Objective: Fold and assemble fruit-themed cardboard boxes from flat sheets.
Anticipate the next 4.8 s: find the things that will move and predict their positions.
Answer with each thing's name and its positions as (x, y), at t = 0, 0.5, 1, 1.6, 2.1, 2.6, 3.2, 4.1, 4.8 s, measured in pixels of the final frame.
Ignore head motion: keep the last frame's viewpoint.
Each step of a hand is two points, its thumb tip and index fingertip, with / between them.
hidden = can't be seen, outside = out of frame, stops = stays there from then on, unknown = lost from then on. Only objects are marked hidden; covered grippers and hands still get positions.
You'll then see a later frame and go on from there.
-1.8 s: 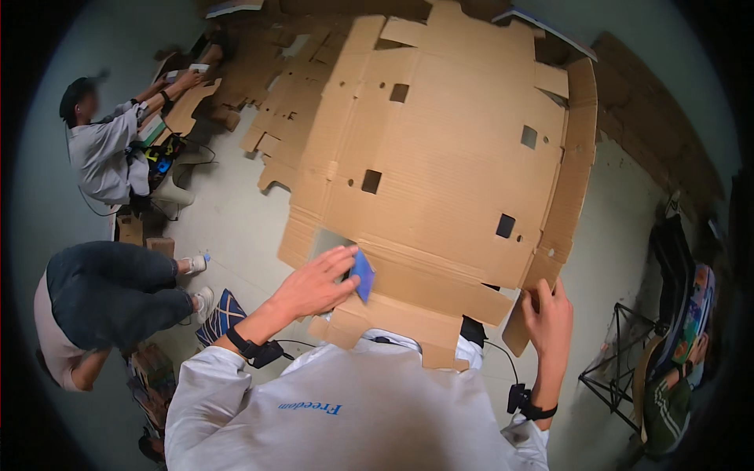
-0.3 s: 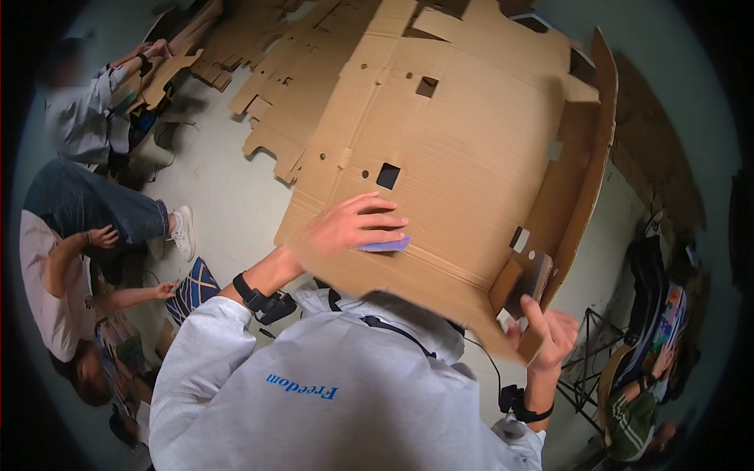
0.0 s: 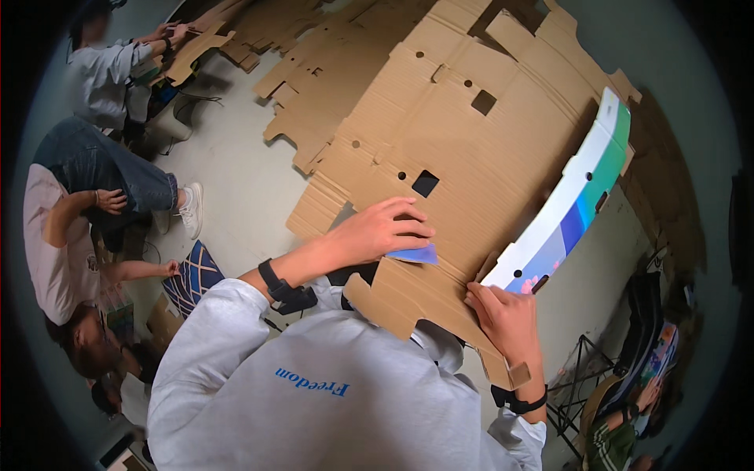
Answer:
peach-print cardboard box: (471, 183) (470, 179) (480, 168) (519, 181) (513, 185) (518, 178) (518, 180) (523, 187) (518, 187)
left hand: (401, 246)/(425, 241) (333, 202)/(333, 169) (347, 229)/(368, 173) (393, 266)/(440, 266) (416, 279)/(424, 234) (416, 274)/(431, 221) (419, 257)/(410, 196) (427, 223)/(432, 177) (436, 205)/(436, 174)
right hand: (474, 299)/(474, 291) (506, 289)/(532, 268) (509, 294)/(532, 265) (501, 291)/(543, 260) (512, 286)/(551, 255) (546, 270)/(548, 251) (540, 283)/(548, 270) (551, 282)/(539, 297) (546, 265)/(538, 276)

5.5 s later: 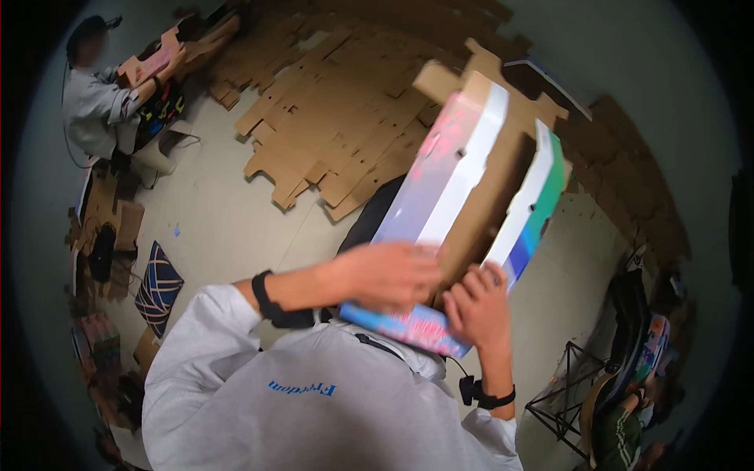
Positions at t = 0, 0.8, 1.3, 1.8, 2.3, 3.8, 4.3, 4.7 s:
peach-print cardboard box: (465, 206) (447, 250) (457, 237) (450, 254) (447, 261) (496, 290) (466, 356) (465, 348)
left hand: (407, 303)/(411, 289) (475, 177)/(463, 146) (406, 122)/(412, 118) (456, 116)/(466, 134) (450, 148)/(465, 154) (418, 246)/(427, 242) (407, 248)/(410, 241) (395, 248)/(398, 239)
right hand: (446, 295)/(456, 294) (520, 193)/(526, 189) (557, 212)/(549, 202) (584, 209)/(554, 209) (558, 217)/(552, 222) (531, 326)/(520, 316) (489, 342)/(475, 334) (478, 333)/(468, 326)

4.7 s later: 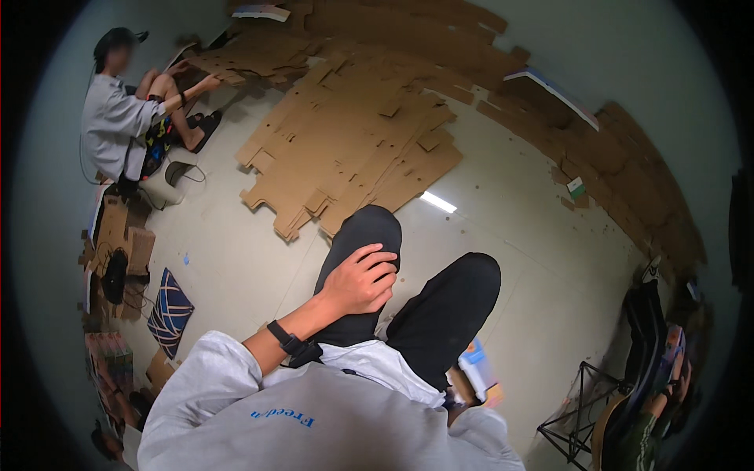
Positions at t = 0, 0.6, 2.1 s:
peach-print cardboard box: (474, 374) (603, 252) (603, 252)
flat die-cut cardboard sheet: (344, 141) (344, 141) (365, 180)
left hand: (390, 287)/(392, 279) (329, 244)/(323, 238) (419, 218)/(384, 235)
right hand: (487, 359)/(477, 353) (520, 294)/(520, 283) (399, 288)/(404, 262)

